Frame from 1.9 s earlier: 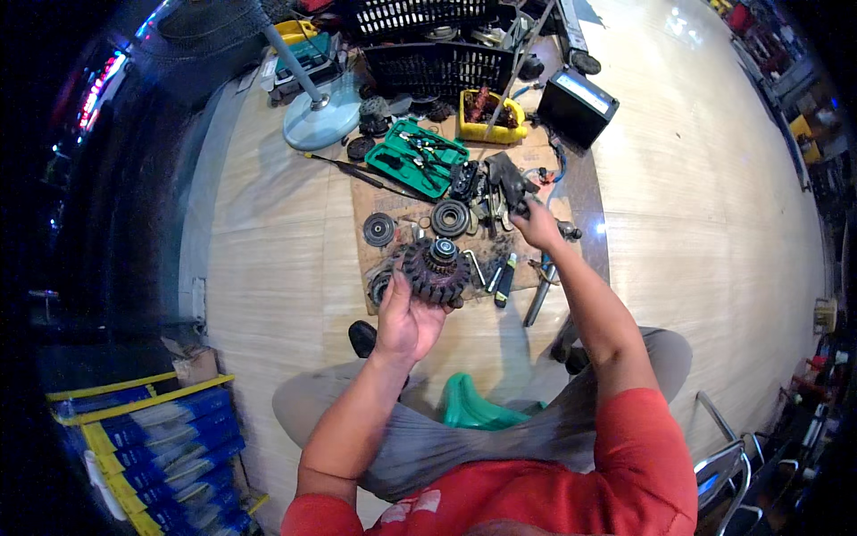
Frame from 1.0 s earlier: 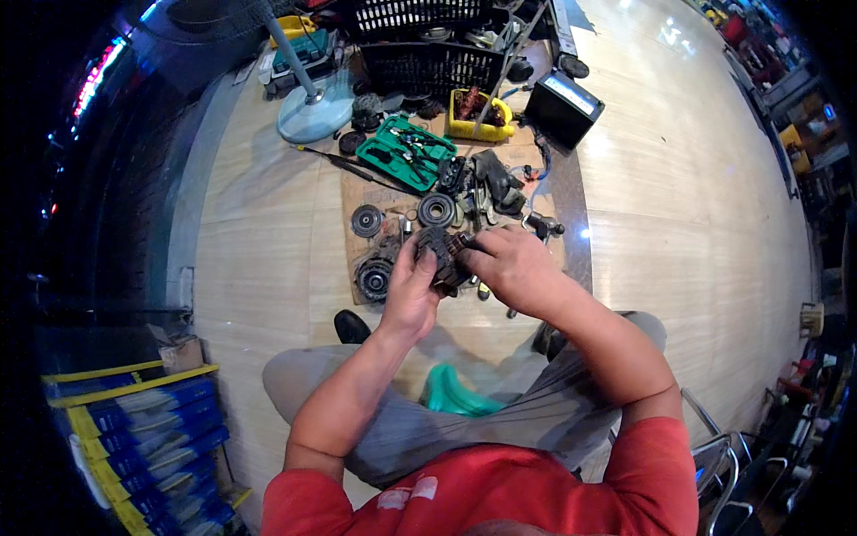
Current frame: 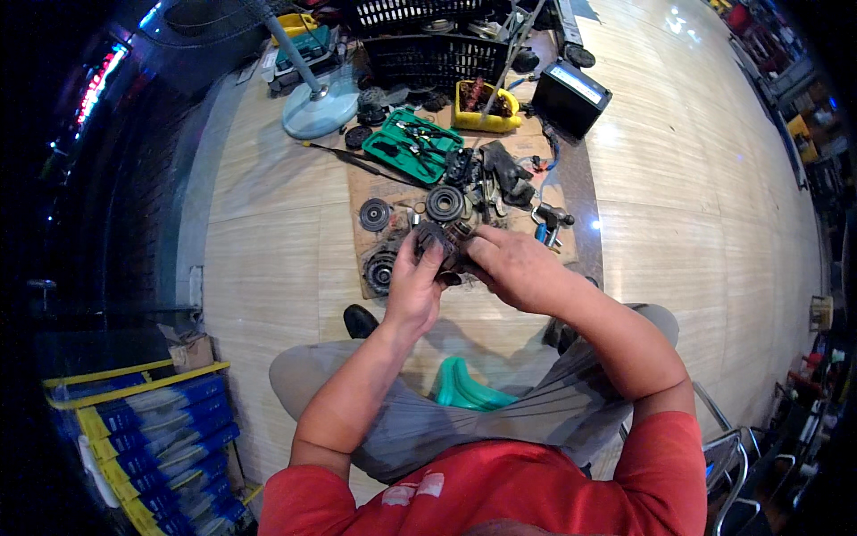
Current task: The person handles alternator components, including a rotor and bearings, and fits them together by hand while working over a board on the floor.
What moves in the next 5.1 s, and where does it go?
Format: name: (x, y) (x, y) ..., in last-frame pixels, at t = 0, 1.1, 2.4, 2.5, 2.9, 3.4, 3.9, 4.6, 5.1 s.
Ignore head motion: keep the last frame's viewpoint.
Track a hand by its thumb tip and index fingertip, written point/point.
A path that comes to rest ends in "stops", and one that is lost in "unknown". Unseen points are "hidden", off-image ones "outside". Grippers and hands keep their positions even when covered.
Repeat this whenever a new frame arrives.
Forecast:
dark claw-pole alternator rotor: (441, 252) (441, 241) (384, 233) (388, 233) (411, 239) (399, 241) (404, 235) (360, 219) (323, 218)
left hand: (433, 240)/(435, 224) (455, 245)/(437, 215) (348, 222)/(373, 202) (352, 224)/(377, 203) (403, 252)/(400, 205) (404, 259)/(389, 204) (418, 255)/(395, 204) (363, 218)/(355, 200) (300, 216)/(309, 202)
right hand: (476, 269)/(476, 257) (488, 254)/(483, 244) (456, 266)/(458, 250) (449, 266)/(449, 247) (443, 257)/(440, 248) (473, 246)/(471, 236) (494, 239)/(489, 230) (486, 275)/(483, 266) (494, 241)/(495, 233)

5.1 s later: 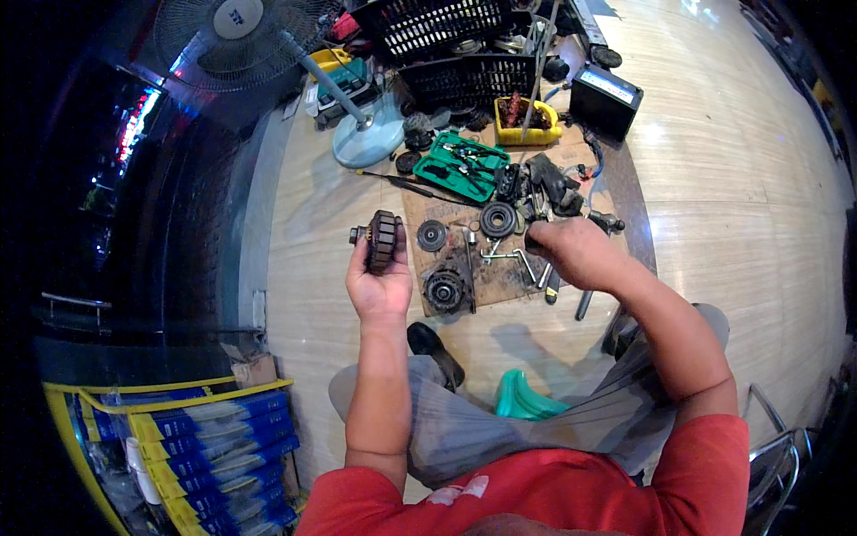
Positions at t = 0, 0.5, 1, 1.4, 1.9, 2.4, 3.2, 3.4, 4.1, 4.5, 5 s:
dark claw-pole alternator rotor: (380, 240) (394, 243) (449, 254) (447, 259) (405, 241) (391, 237) (411, 252) (391, 248) (456, 262) (456, 258) (426, 245)
left hand: (359, 239)/(367, 226) (382, 247)/(382, 224) (441, 265)/(441, 223) (450, 272)/(444, 225) (408, 240)/(397, 225) (369, 242)/(375, 217) (389, 261)/(400, 223) (368, 256)/(378, 221) (445, 275)/(446, 228) (464, 273)/(447, 231) (439, 251)/(413, 229)
right hand: (541, 251)/(541, 243) (572, 205)/(575, 202) (492, 266)/(492, 266) (522, 248)/(521, 241) (516, 292)/(522, 285) (525, 271)/(525, 257) (521, 251)/(520, 243) (548, 226)/(546, 218) (506, 272)/(495, 245) (519, 262)/(517, 254) (514, 293)/(509, 286)

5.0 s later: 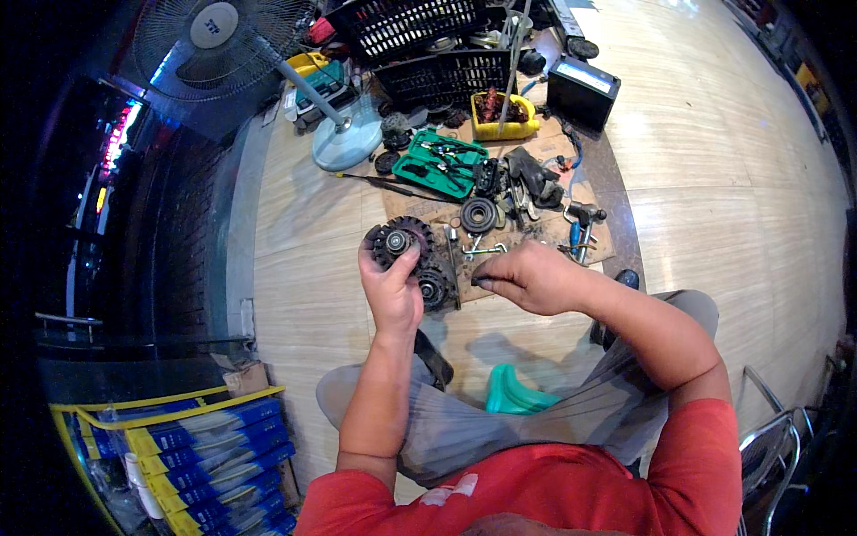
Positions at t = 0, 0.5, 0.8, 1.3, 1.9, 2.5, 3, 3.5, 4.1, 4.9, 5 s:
dark claw-pole alternator rotor: (402, 244) (382, 241) (375, 241) (351, 244) (327, 249) (427, 252) (435, 269) (412, 250) (368, 247) (406, 240) (419, 243)
left hand: (414, 248)/(388, 228) (386, 240)/(369, 225) (351, 242)/(358, 225) (324, 248)/(337, 227) (303, 252)/(319, 228) (402, 257)/(417, 229) (433, 280)/(430, 233) (424, 255)/(403, 232) (343, 248)/(359, 226) (382, 237)/(393, 221) (407, 239)/(411, 222)
right hand: (491, 287)/(486, 280) (484, 295)/(479, 286) (494, 284)/(490, 276) (525, 230)/(522, 223) (597, 173)/(591, 167) (480, 263)/(468, 229) (485, 249)/(484, 243) (502, 271)/(508, 262) (584, 211)/(587, 206) (657, 205)/(670, 193) (646, 220)/(655, 185)

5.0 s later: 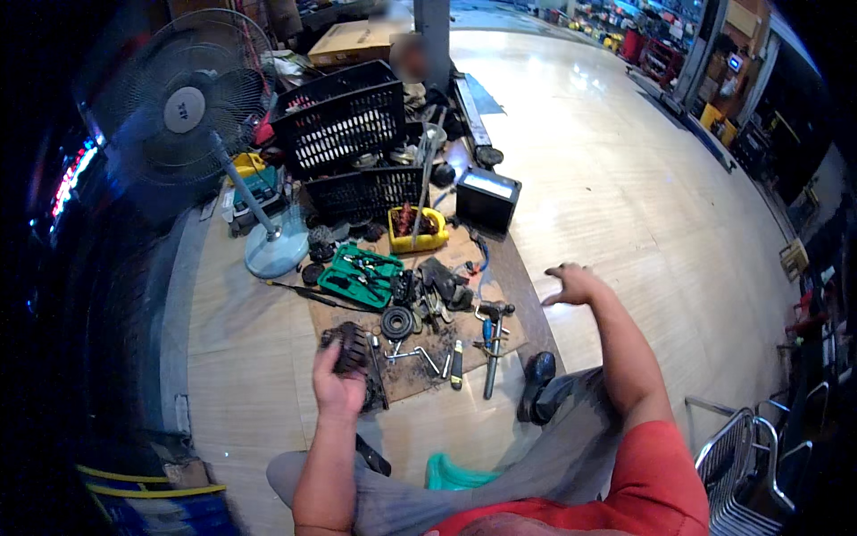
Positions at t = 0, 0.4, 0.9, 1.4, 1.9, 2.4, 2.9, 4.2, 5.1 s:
dark claw-pole alternator rotor: (347, 347) (397, 355) (386, 366) (358, 353) (332, 343) (335, 345) (355, 349) (376, 360) (341, 351)
left hand: (336, 343)/(339, 329) (396, 361)/(387, 334) (392, 370)/(382, 342) (367, 349)/(349, 337) (311, 344)/(324, 328) (316, 345)/(325, 326) (340, 348)/(343, 333) (387, 367)/(366, 337) (322, 351)/(329, 334)
right hand: (544, 305)/(549, 274) (426, 367)/(411, 329) (432, 345)/(431, 343) (435, 379)/(439, 373) (465, 322)/(456, 318) (503, 280)/(497, 276) (548, 256)/(547, 255) (429, 359)/(428, 353) (481, 314)/(483, 310)

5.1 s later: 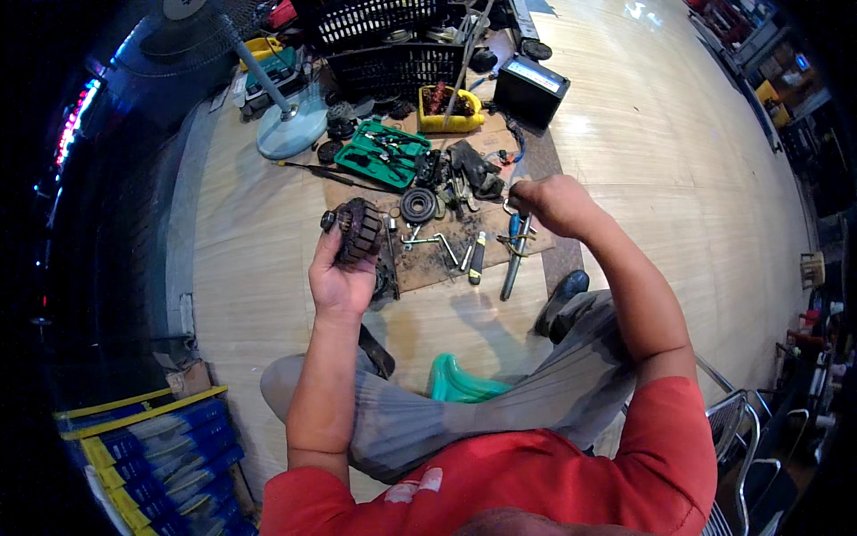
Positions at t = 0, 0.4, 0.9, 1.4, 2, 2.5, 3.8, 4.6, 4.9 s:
dark claw-pole alternator rotor: (355, 229) (349, 225) (405, 241) (405, 243) (387, 230) (415, 240) (329, 220) (426, 243) (414, 243)
left hand: (331, 229)/(342, 208) (325, 224)/(339, 205) (397, 248)/(396, 215) (410, 253)/(398, 214) (375, 229)/(383, 205) (424, 251)/(406, 213) (311, 215)/(318, 202) (438, 255)/(421, 215) (421, 250)/(409, 213)
right hand: (522, 203)/(524, 199) (560, 181)/(565, 180) (536, 239)/(522, 193) (484, 255)/(467, 227) (492, 214)/(493, 225) (540, 181)/(537, 177) (627, 174)/(633, 179) (476, 260)/(461, 213) (469, 252)/(468, 252)

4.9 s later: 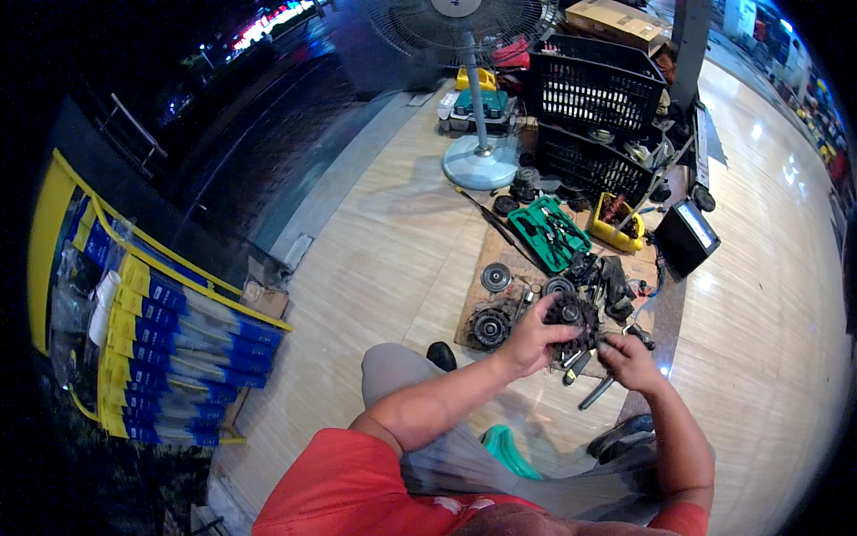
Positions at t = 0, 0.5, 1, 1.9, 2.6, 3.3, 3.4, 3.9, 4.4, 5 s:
dark claw-pole alternator rotor: (570, 323) (565, 318) (565, 321) (536, 290) (517, 270) (533, 292) (531, 290) (556, 318) (567, 340) (562, 319)
left hand: (574, 331)/(576, 298) (566, 325)/(572, 293) (573, 340)/(564, 298) (541, 286)/(540, 274) (500, 255)/(514, 251) (517, 277)/(528, 267) (517, 276)/(528, 266) (554, 318)/(562, 298) (563, 343)/(571, 310) (560, 323)/(566, 298)
right hand: (599, 352)/(596, 352) (629, 337)/(630, 334) (652, 330)/(655, 326) (651, 343)/(652, 340) (660, 339)/(659, 336) (723, 364)/(721, 363) (731, 361)/(729, 359) (638, 376)/(647, 342) (578, 358)/(577, 342) (601, 358)/(606, 360)

